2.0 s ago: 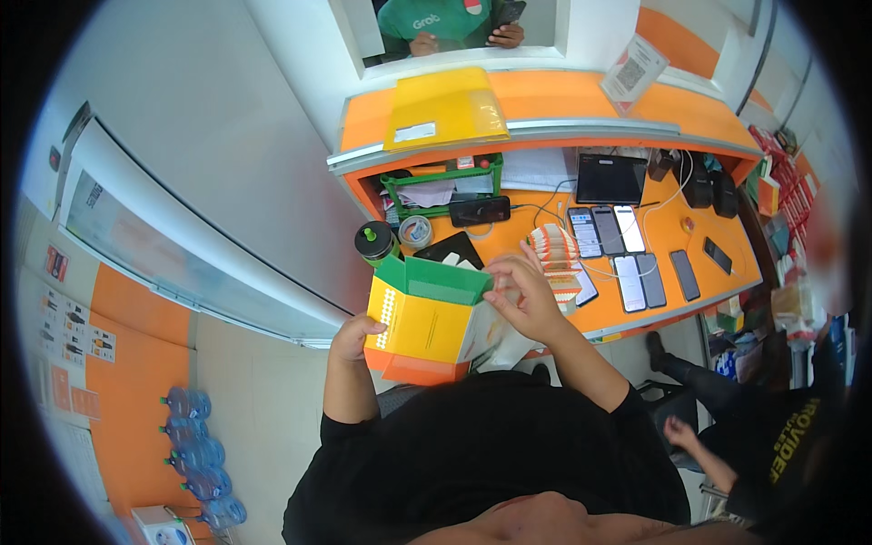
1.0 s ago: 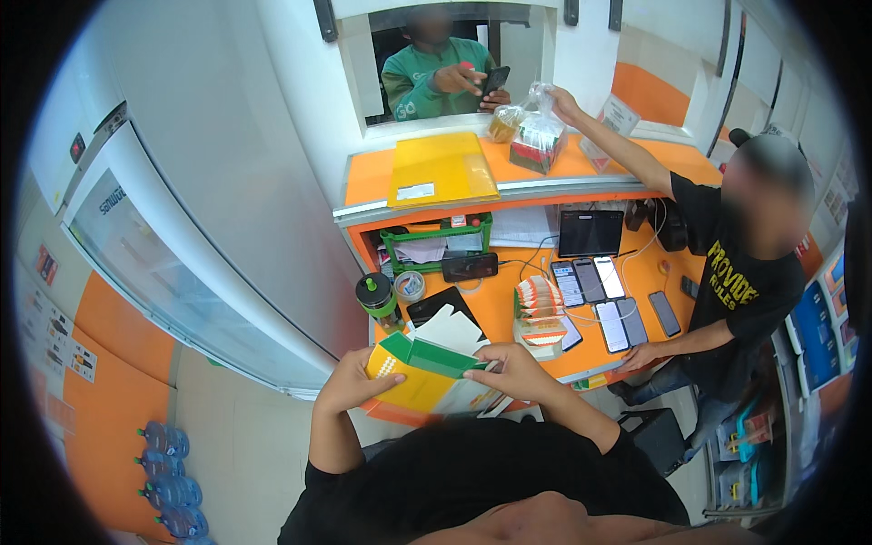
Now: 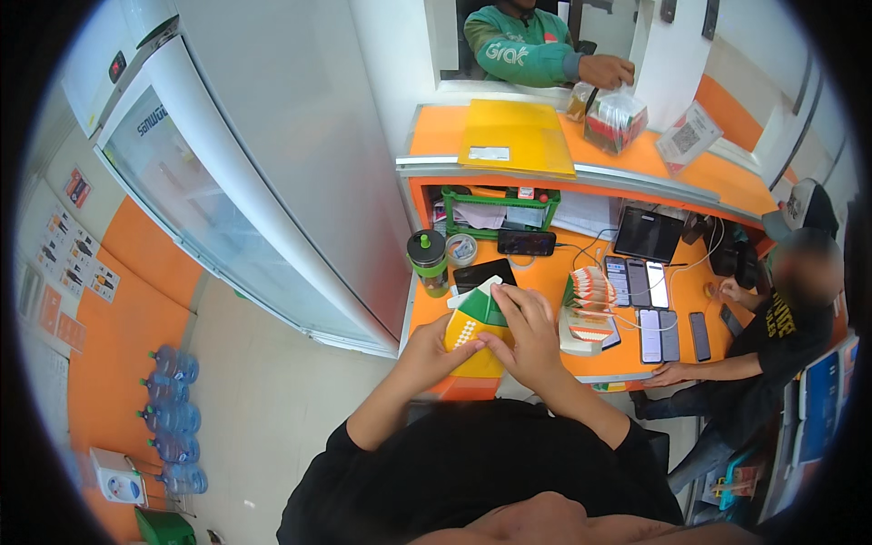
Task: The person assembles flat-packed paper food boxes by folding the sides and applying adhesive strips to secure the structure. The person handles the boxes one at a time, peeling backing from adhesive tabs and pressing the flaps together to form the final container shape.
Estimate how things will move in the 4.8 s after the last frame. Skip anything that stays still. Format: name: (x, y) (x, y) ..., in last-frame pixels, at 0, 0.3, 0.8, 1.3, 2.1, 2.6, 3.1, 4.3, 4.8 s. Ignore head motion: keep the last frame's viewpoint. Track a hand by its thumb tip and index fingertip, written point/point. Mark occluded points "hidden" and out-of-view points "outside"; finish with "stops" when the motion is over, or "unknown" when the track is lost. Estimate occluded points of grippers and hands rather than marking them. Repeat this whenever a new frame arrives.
stack of printed paper food box blanks: (477, 341) (481, 353) (483, 361) (489, 318) (487, 319) (534, 345) (519, 353) (527, 367) (513, 370)
left hand: (479, 343)/(473, 325) (485, 358)/(477, 341) (488, 355)/(476, 350) (454, 308)/(469, 312) (475, 312)/(471, 300) (437, 311)/(437, 297) (495, 321)/(487, 307) (490, 332)/(495, 328) (484, 346)/(492, 347)
right hand: (483, 338)/(498, 288) (475, 344)/(489, 301) (487, 349)/(488, 335) (468, 372)/(475, 310) (488, 371)/(486, 322) (555, 304)/(550, 294) (512, 299)/(516, 279) (538, 341)/(545, 312) (520, 360)/(520, 351)

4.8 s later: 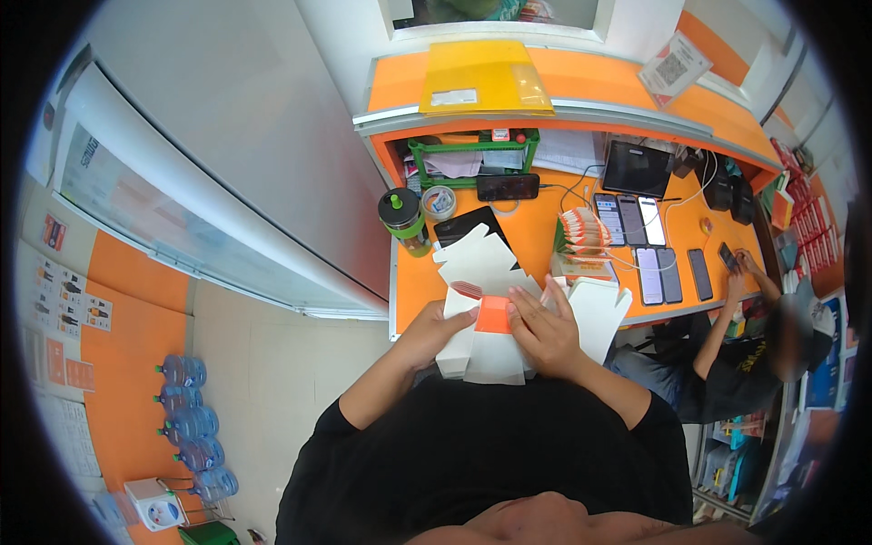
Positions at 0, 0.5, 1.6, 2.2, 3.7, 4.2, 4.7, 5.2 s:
stack of printed paper food box blanks: (511, 334) (505, 341) (472, 248) (450, 251) (449, 249) (458, 246) (492, 260) (495, 263)
left hand: (476, 311)/(485, 309) (481, 332)/(483, 316) (399, 321)/(471, 288) (501, 308)/(505, 291) (461, 289)/(472, 270) (462, 295)/(473, 263) (484, 303)/(490, 278) (497, 307)/(501, 288)
right hand: (517, 322)/(516, 313) (521, 325)/(522, 306) (525, 287)/(518, 260) (522, 281)/(525, 256) (488, 342)/(479, 329) (500, 321)/(497, 317) (566, 295)/(534, 276) (537, 298)/(518, 272)

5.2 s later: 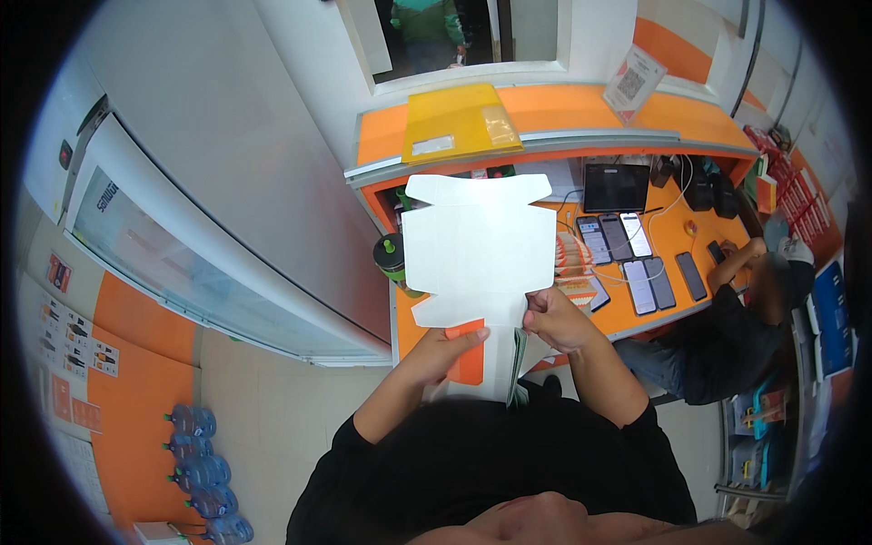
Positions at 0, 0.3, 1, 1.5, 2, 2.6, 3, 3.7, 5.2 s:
stack of printed paper food box blanks: (480, 290) (484, 293) (487, 292) (496, 293) (507, 293) (507, 297) (500, 298) (500, 294) (503, 303)
left hand: (485, 329)/(489, 313) (492, 333)/(492, 312) (424, 302)/(467, 287) (458, 303)/(485, 288) (491, 292)/(498, 301) (486, 296)/(497, 314) (486, 306)/(482, 326) (452, 244)/(494, 238) (496, 261)/(500, 265)
right hand: (520, 316)/(502, 296) (505, 298)/(496, 287) (519, 296)/(505, 290) (515, 298)/(501, 296) (523, 304)/(515, 299) (580, 284)/(537, 256) (541, 289)/(526, 269) (527, 266)/(514, 261) (544, 225)/(521, 217)

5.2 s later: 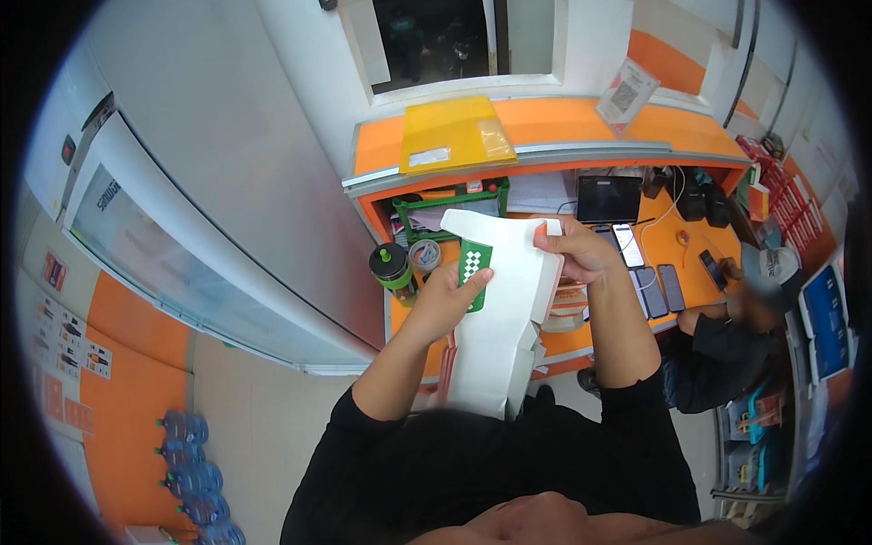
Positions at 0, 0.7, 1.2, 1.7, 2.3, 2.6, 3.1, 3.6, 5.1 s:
stack of printed paper food box blanks: (497, 311) (499, 315) (502, 316) (506, 321) (484, 311) (476, 315) (480, 318) (474, 311) (463, 361)
left hand: (491, 269)/(495, 274) (490, 268)/(493, 275) (438, 218)/(485, 221) (494, 227)/(504, 239) (457, 277)/(458, 265) (449, 298)/(446, 277) (454, 308)/(454, 282) (449, 308)/(449, 296) (448, 320)/(456, 326)
right hand: (538, 234)/(515, 227) (552, 233)/(520, 227) (540, 228)/(527, 232) (541, 232)/(532, 238) (518, 310)/(515, 289) (512, 328)/(511, 304) (506, 305)/(506, 277) (504, 311)/(504, 292) (494, 331)/(481, 332)

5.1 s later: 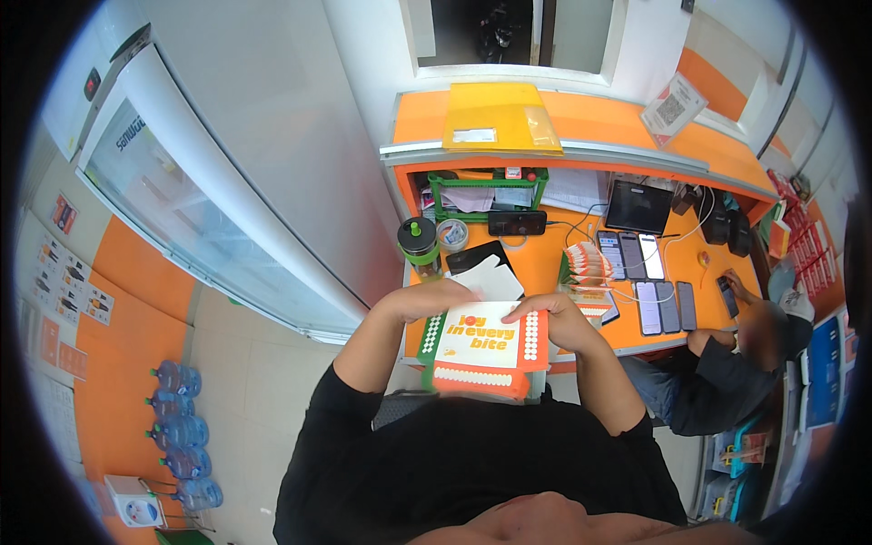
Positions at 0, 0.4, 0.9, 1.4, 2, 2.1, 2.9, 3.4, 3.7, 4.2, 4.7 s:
stack of printed paper food box blanks: (485, 347) (487, 352) (490, 353) (496, 320) (501, 319) (501, 319) (502, 327) (498, 327) (485, 336) (486, 325) (495, 302)
left hand: (477, 303)/(482, 310) (491, 326)/(486, 331) (491, 312)/(486, 318) (481, 273)/(486, 253) (481, 264)/(488, 252) (479, 266)/(488, 254) (486, 292)/(499, 280) (478, 289)/(480, 274) (455, 291)/(455, 289) (453, 325)/(456, 318) (404, 398)/(396, 396)
right hand: (520, 321)/(508, 320) (517, 328)/(505, 325) (517, 321)/(507, 312) (522, 302)/(514, 293) (539, 260)/(529, 253) (539, 261)/(529, 256) (530, 293)/(527, 290) (514, 291)/(517, 284) (499, 298)/(511, 273) (514, 329)/(516, 314) (565, 365)/(564, 353)

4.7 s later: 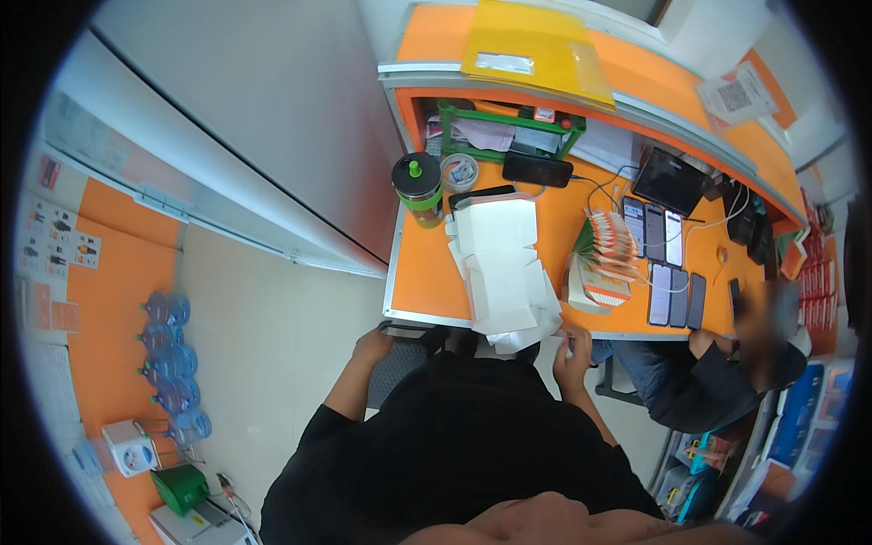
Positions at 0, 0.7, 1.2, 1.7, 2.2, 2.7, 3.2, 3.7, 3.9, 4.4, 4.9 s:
stack of printed paper food box blanks: (499, 266) (499, 266) (499, 266) (499, 266) (499, 266) (499, 266) (506, 265) (492, 288) (485, 282) stops
dark gray plastic stool: (396, 368) (380, 356) (416, 383) hidden hidden hidden hidden hidden hidden hidden hidden
left hand: (392, 343)/(383, 338) (398, 351)/(391, 333) (423, 392)/(407, 362) (436, 378)/(435, 366) (417, 350)/(419, 342) (425, 343)/(431, 336) (467, 291)/(483, 285) (495, 336)/(502, 331) (494, 331)/(498, 323) (483, 327)/(485, 315) (473, 313)/(474, 288)
right hand: (565, 340)/(567, 329) (587, 380)/(591, 372) (572, 377)/(579, 368) (555, 372)/(566, 366) (537, 374)/(551, 371) (545, 387)/(553, 384) (545, 374)/(551, 368) (541, 353)/(550, 341) (532, 338)/(542, 327) (513, 333)/(515, 325) (518, 316)/(521, 313)

